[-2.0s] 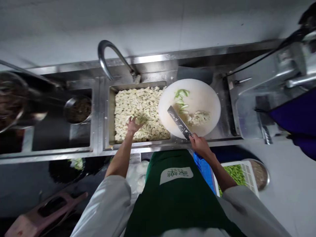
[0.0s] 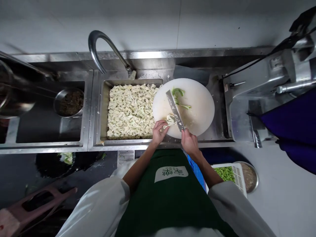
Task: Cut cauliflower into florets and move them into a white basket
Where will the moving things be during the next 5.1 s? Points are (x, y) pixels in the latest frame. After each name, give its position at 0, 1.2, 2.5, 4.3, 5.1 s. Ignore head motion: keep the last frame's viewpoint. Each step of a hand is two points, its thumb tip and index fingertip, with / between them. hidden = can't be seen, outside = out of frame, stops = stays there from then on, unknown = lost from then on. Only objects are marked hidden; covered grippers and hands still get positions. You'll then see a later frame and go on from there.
steel cleaver with black handle: (175, 112) (166, 111) (180, 104) (211, 115) (209, 115)
cauliflower piece: (169, 120) (169, 128) (173, 121) hidden hidden
green cauliflower stem trimmings: (179, 97) (179, 97) (179, 97) (179, 97) (176, 108)
left hand: (169, 127)/(168, 126) (168, 131)/(166, 127) (172, 120)/(171, 120) unknown
right hand: (183, 132)/(183, 134) (172, 126)/(173, 128) (181, 126)/(181, 126) (214, 130)/(213, 131) (209, 127)/(212, 133)

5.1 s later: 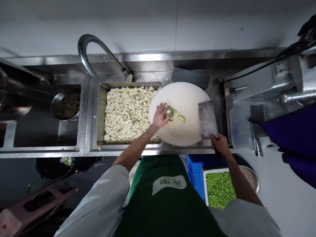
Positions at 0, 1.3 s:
steel cleaver with black handle: (208, 121) (21, 165)
green cauliflower stem trimmings: (173, 113) (18, 165)
left hand: (171, 114)/(171, 108) (28, 161)/(16, 159)
right hand: (207, 134)/(211, 140) (56, 170)/(59, 171)

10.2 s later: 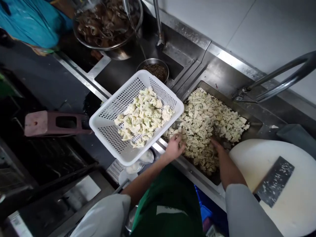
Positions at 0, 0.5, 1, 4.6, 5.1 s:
handful of cauliflower florets: (197, 142) (196, 142) (211, 121) hidden hidden
left hand: (183, 142)/(182, 136) (197, 130)/(192, 131) (204, 105)/(201, 106) (193, 136)/(185, 132) (199, 136)/(197, 137)

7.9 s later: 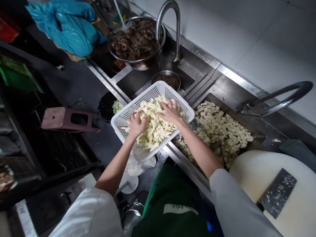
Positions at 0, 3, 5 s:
left hand: (146, 115)/(143, 112) (153, 112)/(148, 110) (204, 142)/(203, 149)
right hand: (156, 110)/(161, 102) (155, 109)/(159, 100) (210, 148)/(203, 150)

